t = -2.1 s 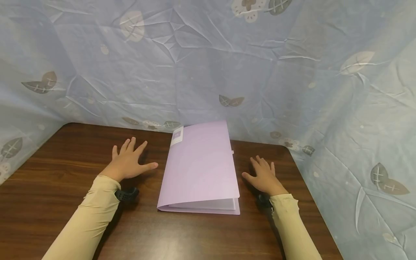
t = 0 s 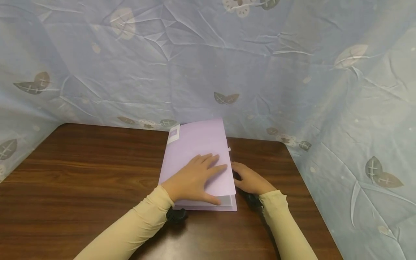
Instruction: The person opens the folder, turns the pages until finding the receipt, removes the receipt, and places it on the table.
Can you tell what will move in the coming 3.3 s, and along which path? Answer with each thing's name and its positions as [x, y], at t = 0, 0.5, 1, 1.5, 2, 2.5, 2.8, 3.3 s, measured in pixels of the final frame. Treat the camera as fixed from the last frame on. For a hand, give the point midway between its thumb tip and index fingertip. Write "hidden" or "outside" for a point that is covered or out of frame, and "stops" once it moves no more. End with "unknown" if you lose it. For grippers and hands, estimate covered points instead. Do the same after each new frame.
purple folder: [198, 165] [198, 165] [197, 165] [196, 163] [193, 162] [176, 167] [167, 165] [167, 165]
left hand: [223, 183] [229, 183] [230, 180] [227, 176] [215, 168] [180, 149] [161, 144] [142, 144]
right hand: [226, 172] [228, 173] [227, 174] [227, 174] [228, 175] [226, 174] [201, 173] [157, 198]

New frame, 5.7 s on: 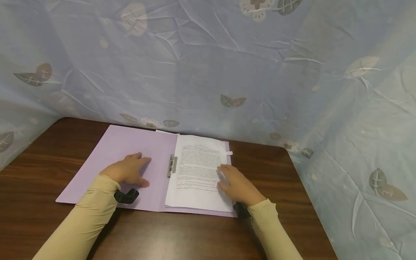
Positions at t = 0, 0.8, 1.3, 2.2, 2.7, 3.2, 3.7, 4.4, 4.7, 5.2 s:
purple folder: [161, 170] [162, 171] [176, 175] [185, 176] [185, 176] [185, 176] [185, 176] [185, 176] [185, 176] [190, 174]
white printed page: [200, 171] [200, 171] [214, 176] [222, 179] [223, 178] [222, 177] [225, 175] [226, 172] [226, 173] [230, 172]
left hand: [149, 172] [151, 173] [158, 179] [154, 174] [153, 175] [153, 175] [155, 175] [154, 176] [154, 172] [145, 170]
right hand: [217, 176] [225, 176] [236, 175] [242, 177] [244, 169] [244, 161] [247, 160] [249, 163] [251, 164] [255, 164]

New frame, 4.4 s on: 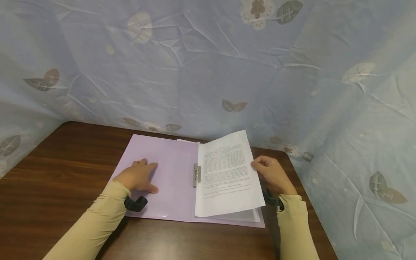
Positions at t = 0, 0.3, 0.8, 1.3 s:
left hand: [157, 178] [157, 175] [148, 172] [149, 173]

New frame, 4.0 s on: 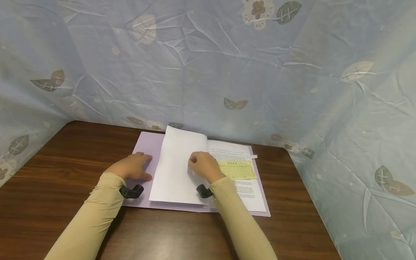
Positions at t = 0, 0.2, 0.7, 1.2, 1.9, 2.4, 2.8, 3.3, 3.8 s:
yellow receipt: [235, 170] [235, 170] [235, 170] [235, 170] [235, 170] [235, 170] [233, 169] [232, 172] [249, 170]
left hand: [152, 167] [150, 158] [170, 167] [167, 173] [166, 173] unknown
right hand: [190, 164] [192, 169] [189, 172] [191, 171] [239, 160] [245, 165] [248, 163] [250, 166] [266, 162]

